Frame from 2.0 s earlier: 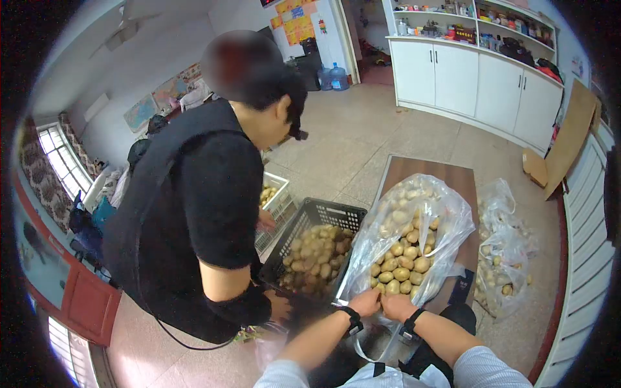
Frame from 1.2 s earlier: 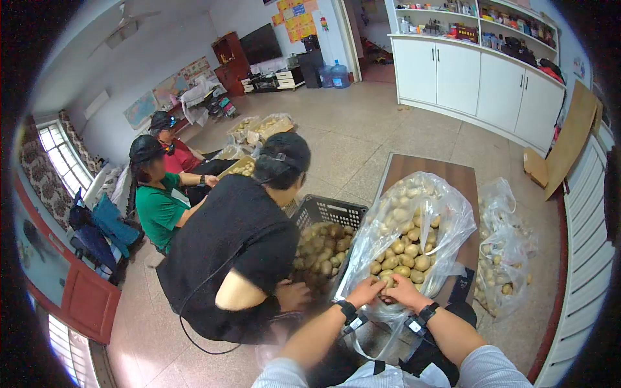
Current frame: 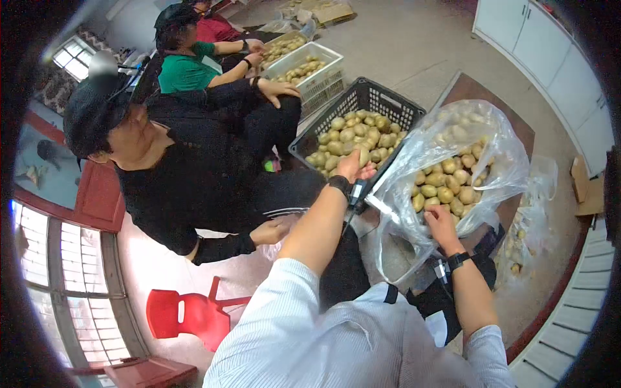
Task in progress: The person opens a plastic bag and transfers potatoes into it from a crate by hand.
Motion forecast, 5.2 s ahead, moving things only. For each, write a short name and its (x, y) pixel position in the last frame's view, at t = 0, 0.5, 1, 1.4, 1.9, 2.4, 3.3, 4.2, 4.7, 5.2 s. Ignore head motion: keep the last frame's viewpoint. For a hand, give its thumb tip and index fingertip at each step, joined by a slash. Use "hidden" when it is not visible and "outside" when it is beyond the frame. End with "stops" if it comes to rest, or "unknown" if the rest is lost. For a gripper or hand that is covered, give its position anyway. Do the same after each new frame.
yellow potato: (362, 155) (341, 154) hidden hidden hidden hidden hidden hidden hidden hidden
yellow potato: hidden hidden hidden hidden (443, 224) (433, 208) (389, 168) hidden hidden hidden
left hand: (355, 147)/(363, 156) (336, 153)/(344, 155) (363, 154)/(366, 155) (392, 169)/(393, 168) (416, 207)/(422, 203) (417, 210)/(413, 208) (391, 158)/(392, 158) (350, 147)/(352, 147) (351, 159)/(344, 154) (339, 153)/(338, 158)
right hand: (425, 215)/(425, 211) (429, 223)/(428, 221) (420, 240)/(424, 230) (421, 234)/(424, 225) (423, 224)/(426, 214) (428, 214)/(433, 204) (435, 224)/(436, 222) (436, 225)/(437, 223) (432, 229)/(437, 224) (430, 213)/(437, 212)

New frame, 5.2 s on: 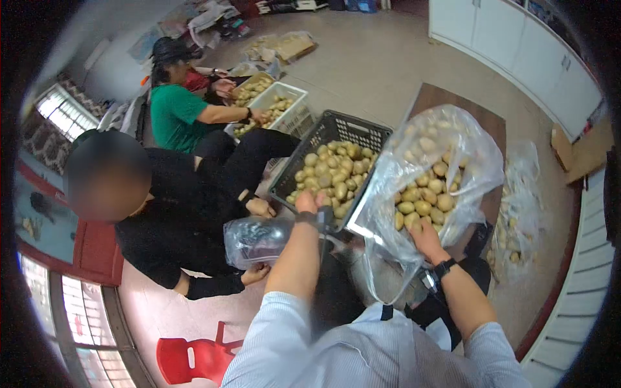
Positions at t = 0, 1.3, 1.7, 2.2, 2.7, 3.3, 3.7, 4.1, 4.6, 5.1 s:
yellow potato: (412, 221) (372, 195) (340, 190) hidden hidden hidden hidden hidden hidden hidden
yellow potato: hidden hidden hidden hidden (411, 222) (413, 221) (404, 219) (395, 216) (363, 189) (338, 189)
left hand: (314, 189)/(314, 194) (373, 190)/(374, 192) (346, 189)/(342, 186) (331, 188)/(330, 185) (334, 191)/(328, 187) (366, 192)/(366, 188) (397, 201)/(394, 204) (399, 203)/(400, 209) (359, 180)/(364, 184) (342, 188)/(335, 179)
right hand: (410, 228)/(418, 225) (420, 217)/(425, 203) (424, 218)/(426, 208) (417, 230)/(416, 215) (411, 233)/(410, 223) (412, 224)/(415, 210) (403, 223)/(401, 212) (405, 219)/(404, 215) (414, 228)/(423, 212) (421, 231)/(428, 214)

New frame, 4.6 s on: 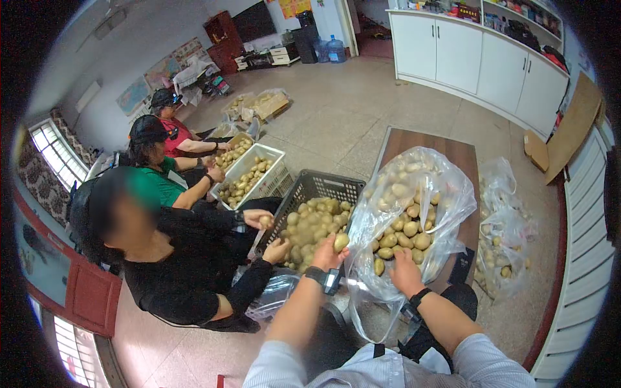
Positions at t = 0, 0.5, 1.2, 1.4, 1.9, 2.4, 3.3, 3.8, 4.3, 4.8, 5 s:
yellow potato: (341, 242) (319, 244) hidden hidden hidden hidden hidden hidden hidden hidden hidden
yellow potato: hidden hidden (396, 268) (390, 267) (381, 264) (362, 262) (319, 249) hidden hidden hidden hidden
left hand: (336, 235)/(342, 237) (323, 243)/(316, 235) (306, 243)/(310, 243) (317, 241)/(320, 240) (344, 244)/(345, 246) (363, 252)/(366, 258) (316, 242)/(321, 243) (314, 241)/(318, 245) (312, 243)/(315, 246) (310, 243)/(313, 245) (317, 254)/(309, 253)
right hand: (393, 270)/(399, 254) (401, 271)/(405, 255) (394, 272)/(397, 263) (386, 272)/(391, 260) (379, 270)/(385, 260) (376, 266)/(376, 261) (413, 265)/(429, 254) (414, 270)/(430, 259) (404, 281)/(411, 269) stops

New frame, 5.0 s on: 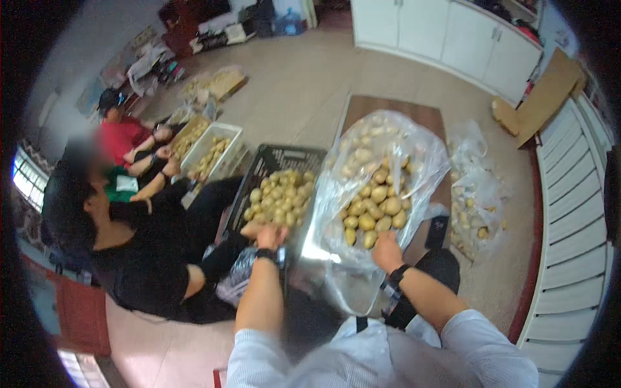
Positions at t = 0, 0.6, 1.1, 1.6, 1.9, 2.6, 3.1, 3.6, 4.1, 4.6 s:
yellow potato: hidden (374, 240) (357, 232) (345, 229) (337, 227) (286, 227) hidden hidden hidden hidden
yellow potato: hidden hidden hidden hidden hidden (368, 223) (368, 223) (368, 223) (368, 227) (347, 234)
left hand: (284, 231)/(276, 231) (288, 219)/(289, 218) (324, 221)/(324, 220) (344, 232)/(342, 226) (331, 223)/(332, 217) (288, 218)/(290, 218) (282, 227)/(278, 228) (294, 215)/(295, 213) (320, 218)/(320, 217) (337, 225)/(337, 226)
right hand: (377, 247)/(381, 237) (374, 234)/(378, 225) (358, 231)/(354, 223) (344, 237)/(343, 231) (361, 242)/(362, 233) (370, 246)/(367, 238) (371, 249)/(370, 242) (370, 249)/(371, 242) (365, 238)/(369, 226) (349, 235)/(348, 228)

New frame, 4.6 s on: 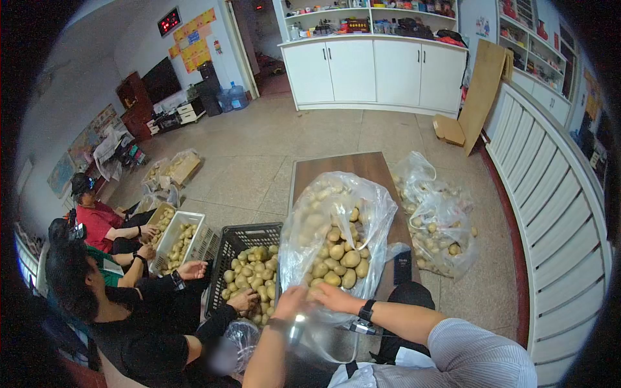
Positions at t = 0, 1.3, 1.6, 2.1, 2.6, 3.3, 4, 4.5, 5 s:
left hand: (303, 289)/(304, 289) (260, 296)/(255, 295) (252, 292)/(246, 287) (251, 288)/(246, 282) (288, 204)/(279, 175) (303, 183)/(296, 139) (266, 192)/(246, 160) (258, 227)/(242, 208) (264, 239)/(250, 225)
right hand: (313, 295)/(313, 288) (342, 278)/(341, 264) (345, 238)/(350, 216) (366, 163)/(375, 139) (373, 157)/(369, 116) (389, 170)/(385, 122) (461, 124)/(475, 86) (428, 174)/(435, 153) (399, 178)/(400, 153)

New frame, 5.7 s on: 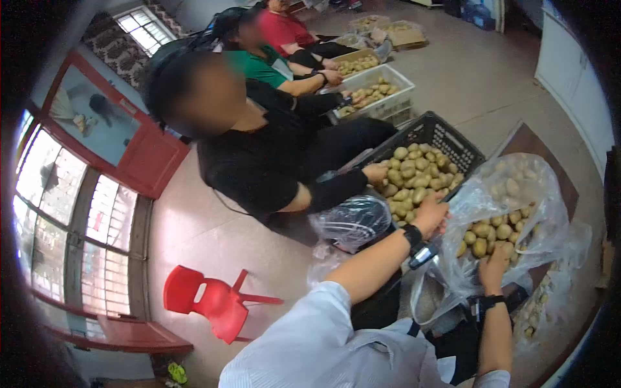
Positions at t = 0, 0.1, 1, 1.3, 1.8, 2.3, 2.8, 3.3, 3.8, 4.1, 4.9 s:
yellow potato: hidden hidden hidden hidden (492, 251) (474, 246) (472, 242) hidden hidden hidden hidden
left hand: (448, 205)/(444, 196) (449, 205)/(445, 195) (455, 209)/(452, 200) (455, 213)/(451, 203) (463, 221)/(462, 213) (478, 251)/(478, 242) (478, 248)/(475, 247) (448, 203)/(448, 208) (419, 186)/(423, 195) (412, 189)/(412, 193) (435, 219)/(436, 214)
right hand: (486, 260)/(496, 245) (486, 260)/(497, 243) (489, 259)/(490, 254) (489, 261)/(490, 255) (490, 255)/(495, 246) (480, 248)/(475, 252) (482, 247)/(474, 255) (481, 265)/(488, 257) (482, 261)/(484, 249) (480, 261)/(483, 251) (480, 258)/(480, 253)

